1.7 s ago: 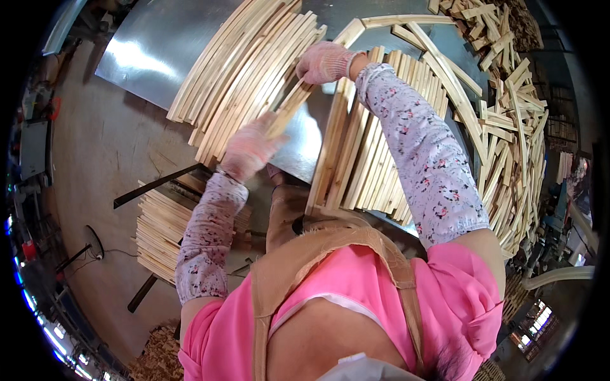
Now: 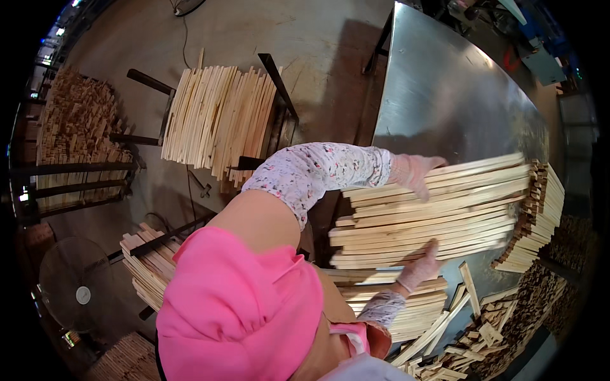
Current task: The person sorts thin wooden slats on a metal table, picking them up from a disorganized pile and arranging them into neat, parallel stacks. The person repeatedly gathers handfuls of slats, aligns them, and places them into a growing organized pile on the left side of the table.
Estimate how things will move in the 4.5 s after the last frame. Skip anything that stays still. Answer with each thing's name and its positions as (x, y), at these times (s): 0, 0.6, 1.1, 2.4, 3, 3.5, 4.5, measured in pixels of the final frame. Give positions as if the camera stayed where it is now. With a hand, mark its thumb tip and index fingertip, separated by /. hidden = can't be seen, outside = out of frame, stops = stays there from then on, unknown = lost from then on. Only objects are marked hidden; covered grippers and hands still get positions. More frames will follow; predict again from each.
bundle of curved wooden slats: (429, 211) (505, 205) (202, 84) (220, 126) stops
batch of aligned wooden slats: (405, 305) (405, 305) (405, 305) (379, 300) (397, 233) (406, 186) (410, 173)
curved wooden slat: (470, 289) (470, 289) (470, 289) (470, 289) (470, 289) (470, 289) (454, 297)
pair of wooden slats: (414, 335) (414, 335) (414, 335) (414, 335) (414, 335) (415, 314) (388, 317)
left hand: (425, 201)/(445, 169) (412, 205)/(422, 160) (166, 86)/(169, 67) (280, 247)/(293, 232) (406, 208)/(409, 185) (442, 208)/(454, 191) (426, 293)/(434, 281)
right hand: (437, 240)/(449, 241) (444, 248)/(468, 239) (221, 77)/(249, 54) (377, 340)/(374, 350) (383, 273)/(386, 277) (414, 323)/(429, 330) (382, 343)/(390, 343)

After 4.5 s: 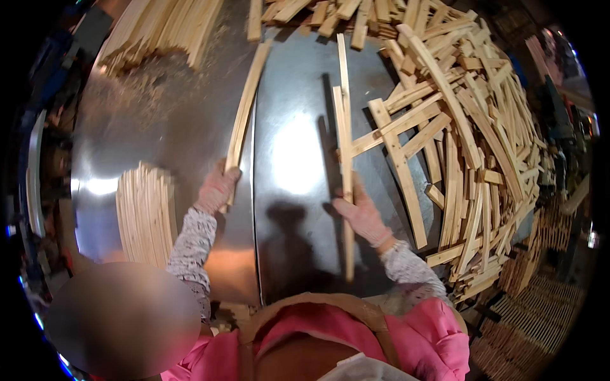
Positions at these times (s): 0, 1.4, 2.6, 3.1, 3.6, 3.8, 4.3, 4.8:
curved wooden slat: (244, 114) (183, 248) hidden hidden hidden hidden hidden hidden
long wooden slat: hidden hidden (338, 266) (283, 227) (248, 230) hidden hidden hidden
handful of wooden slats: hidden (481, 210) (475, 216) (448, 175) (253, 235) (192, 252) (217, 258) (186, 257)
left hand: (241, 170)/(233, 155) (227, 268)/(210, 251) (287, 319)/(285, 308) (285, 296)/(286, 289) (272, 285)/(248, 270) (223, 292)/(200, 286) (216, 292)/(203, 280) (198, 296)/(178, 289)
right hand: (333, 207)/(346, 180) (420, 263)/(425, 241) (463, 215)/(468, 193) (440, 182)/(439, 158) (241, 225)/(259, 212) (199, 257)/(216, 222) (206, 242)/(225, 204) (190, 264)/(202, 227)

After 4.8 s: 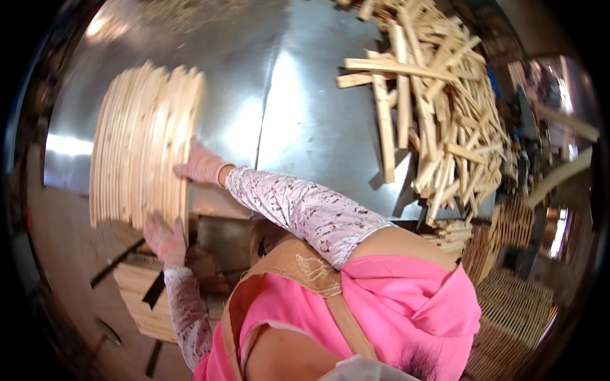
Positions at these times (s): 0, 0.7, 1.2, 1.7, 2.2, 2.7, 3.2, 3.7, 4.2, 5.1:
flat wooden slat: (384, 124) (375, 106) (337, 90) (245, 106) (192, 143) (219, 48) outside stops
handful of wooden slats: (186, 148) (203, 140) (203, 140) hidden hidden hidden hidden hidden hidden hidden
pale wooden slat: (400, 68) (422, 71) (299, 72) (230, 109) (176, 146) hidden hidden hidden hidden hidden
thin wooden slat: (403, 86) (412, 79) (382, 73) (268, 126) (201, 137) hidden hidden hidden hidden hidden
long wooden slat: hidden hidden hidden hidden hidden (375, 68) (375, 68) (382, 73) (306, 102) (198, 152)
flat wooden slat: hidden hidden hidden hidden hidden hidden (403, 106) (379, 116) (299, 131) (206, 155)
few curved wooden slats: hidden hidden hidden hidden hidden hidden hidden (403, 73) (403, 73) (306, 91)
left hand: (177, 222)/(154, 212) (369, 74)/(366, 59) (294, 136)/(280, 122) (248, 176)/(227, 164) (195, 207)/(197, 204) (216, 75)/(209, 74) (308, 14)/(298, 5) (328, 113)/(326, 95) (293, 156)/(288, 147) (277, 102)/(274, 82)
right hand: (181, 168)/(200, 134) (380, 148)/(394, 132) (363, 140)/(370, 124) (264, 158)/(263, 154) (204, 183)/(216, 159) (284, 162)/(278, 152) (337, 133)/(339, 121) (365, 115)/(386, 110) (308, 138)/(306, 132) (382, 113)/(382, 114)

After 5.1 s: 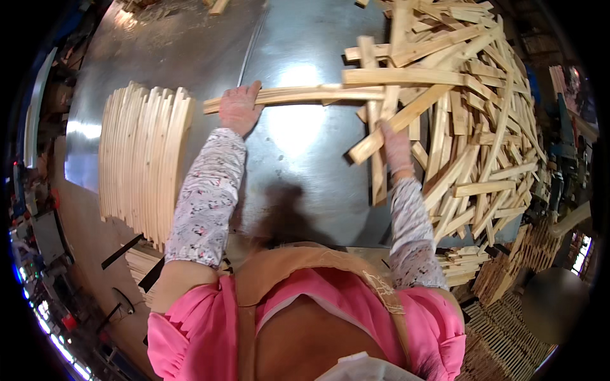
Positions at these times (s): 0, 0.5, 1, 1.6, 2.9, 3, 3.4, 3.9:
few curved wooden slats: (294, 94) (265, 61) (278, 72) (204, 175) hidden hidden hidden hidden
pair of flat wooden slats: (386, 124) (351, 162) (359, 151) (298, 138) hidden hidden hidden hidden
wide wooden slat: hidden (309, 181) (309, 181) (309, 181) (300, 141) (269, 130) hidden hidden
bunch of long wooden slats: hidden hidden hidden hidden (448, 90) (448, 90) (452, 93) (428, 97)
left hand: (258, 108)/(255, 86) (243, 127)/(227, 105) (247, 119)/(240, 101) (199, 209)/(209, 196) (293, 187)/(291, 184) (258, 192)/(253, 185) (294, 113)/(276, 91) (398, 108)/(377, 95)
right hand: (383, 124)/(388, 123) (348, 212)/(359, 192) (369, 176)/(360, 175) (293, 166)/(315, 134) (353, 128)/(352, 126) (402, 124)/(404, 120) (440, 91)/(431, 96) (406, 106)/(403, 110)

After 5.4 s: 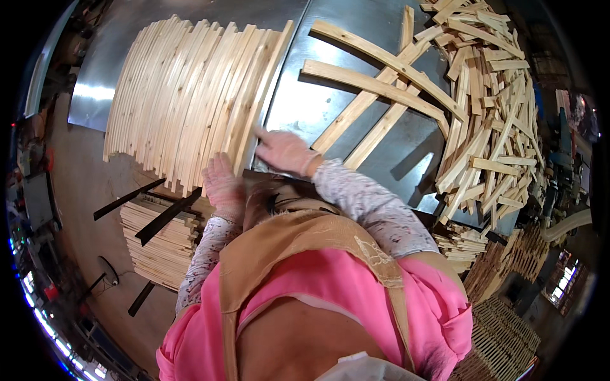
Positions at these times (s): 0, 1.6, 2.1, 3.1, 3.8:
two curved wooden slats: (381, 76) (275, 87) (270, 93) hidden hidden
small bunch of wooden slats: (367, 100) (367, 100) (365, 84) (309, 101) (278, 99)
narrow wooden slat: (386, 122) (386, 122) (418, 91) (326, 99) (289, 80)
left hand: (238, 175)/(224, 153) (280, 140)/(274, 120) (354, 117)/(352, 112) (304, 146)/(297, 132) (278, 160)/(283, 144)
right hand: (265, 144)/(269, 131) (287, 144)/(297, 123) (408, 120)/(424, 108) (310, 129)/(318, 114) (274, 162)/(279, 144)

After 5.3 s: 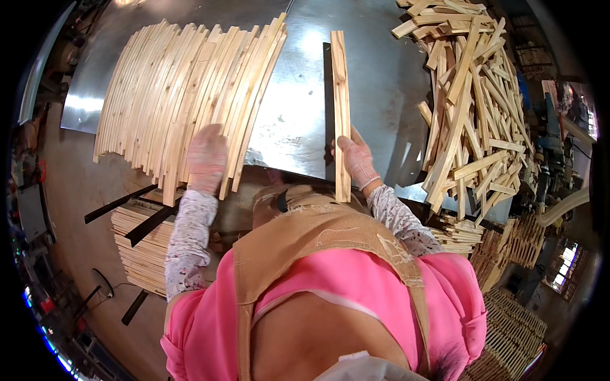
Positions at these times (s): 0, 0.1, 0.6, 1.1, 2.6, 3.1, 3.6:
narrow wooden slat: (341, 116) (342, 113) (327, 102) (307, 90) hidden hidden hidden
broad wooden slat: hidden hidden (443, 58) (443, 58) (384, 55) (185, 87) (179, 133)
thin knotty wooden slat: hidden hidden hidden hidden (364, 109) (364, 109) (271, 106)
smooth wooden slat: hidden hidden hidden hidden (433, 138) (345, 90) (312, 103)
left hand: (224, 138)/(220, 127) (260, 138)/(258, 126) (309, 129)/(329, 129) (295, 125)/(298, 133) (366, 36)/(375, 28) (183, 127)/(161, 124) (259, 157)/(255, 131)
right hand: (340, 139)/(341, 126) (341, 133)/(339, 123) (369, 120)/(364, 122) (407, 73)/(405, 72) (423, 118)/(412, 117) (337, 138)/(335, 137) (302, 161)/(310, 155)

